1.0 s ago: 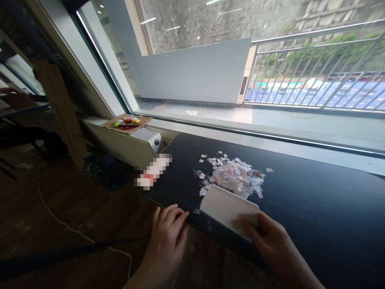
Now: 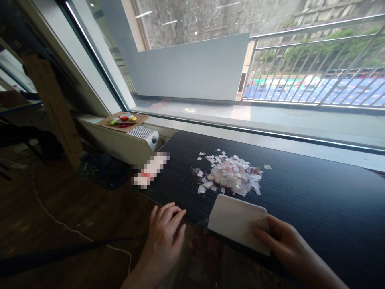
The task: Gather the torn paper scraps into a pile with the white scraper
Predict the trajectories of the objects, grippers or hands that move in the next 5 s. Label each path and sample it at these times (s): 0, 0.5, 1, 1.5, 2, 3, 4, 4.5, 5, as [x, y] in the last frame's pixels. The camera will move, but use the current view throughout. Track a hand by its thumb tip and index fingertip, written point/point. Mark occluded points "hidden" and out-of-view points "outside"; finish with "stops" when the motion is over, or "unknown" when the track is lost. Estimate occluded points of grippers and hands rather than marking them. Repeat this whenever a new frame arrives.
white plastic scraper: [239, 223] [252, 226] [291, 213] [302, 226] [305, 235] [312, 239] [293, 236] [334, 264] [325, 246]
left hand: [179, 225]/[188, 214] [182, 225]/[189, 214] [188, 225]/[195, 213] [196, 232]/[205, 218] [199, 234]/[207, 219] [217, 231]/[228, 222] [214, 232]/[225, 222] [211, 233]/[221, 222] [212, 234]/[222, 222]
right hand: [251, 230]/[251, 236] [268, 233]/[262, 230] [307, 227]/[295, 220] [329, 247]/[316, 241] [323, 253]/[311, 247] [328, 260]/[317, 255] [316, 257]/[305, 252] [357, 285]/[347, 283] [343, 261]/[333, 256]

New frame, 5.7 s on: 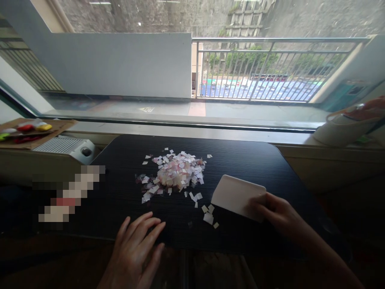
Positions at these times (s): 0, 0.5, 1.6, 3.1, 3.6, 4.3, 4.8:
white plastic scraper: [239, 197] [231, 217] [238, 218] [226, 228] [247, 231] [246, 228] [240, 230]
left hand: [157, 244]/[166, 225] [154, 244]/[163, 226] [150, 249]/[160, 229] [154, 253]/[165, 236] stops
right hand: [250, 204]/[248, 205] [244, 220]/[245, 225] [250, 222]/[252, 228] [240, 229]/[239, 233] [261, 236]/[261, 241] [261, 234]/[262, 240] [256, 234]/[257, 240]

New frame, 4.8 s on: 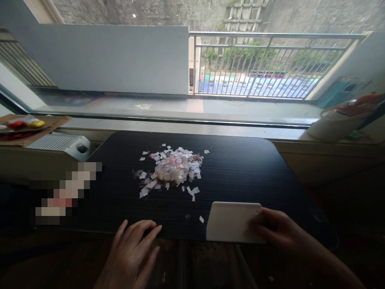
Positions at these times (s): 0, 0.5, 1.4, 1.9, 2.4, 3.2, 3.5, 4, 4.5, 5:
white plastic scraper: [236, 222] [225, 200] [226, 205] hidden hidden [208, 194] [201, 199] [210, 202] [230, 189] [212, 187]
left hand: [151, 248]/[162, 229] [152, 247]/[162, 229] [152, 246]/[163, 229] [144, 244]/[156, 226] [142, 242]/[151, 224] [142, 242]/[152, 225] [142, 242]/[152, 225] [142, 242]/[151, 226] [142, 242]/[151, 225] [143, 245]/[150, 227]
right hand: [250, 225]/[252, 230] [238, 207]/[237, 211] [237, 214]/[234, 215] unknown

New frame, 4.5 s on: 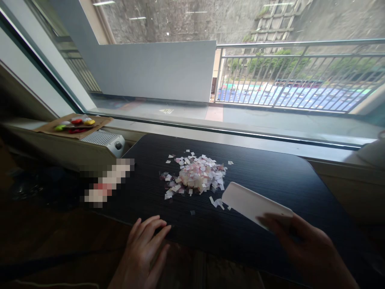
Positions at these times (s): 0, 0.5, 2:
white plastic scraper: [256, 208] [236, 202] [267, 238]
right hand: [262, 222]/[258, 218] [253, 213]/[247, 212] [287, 245]/[283, 249]

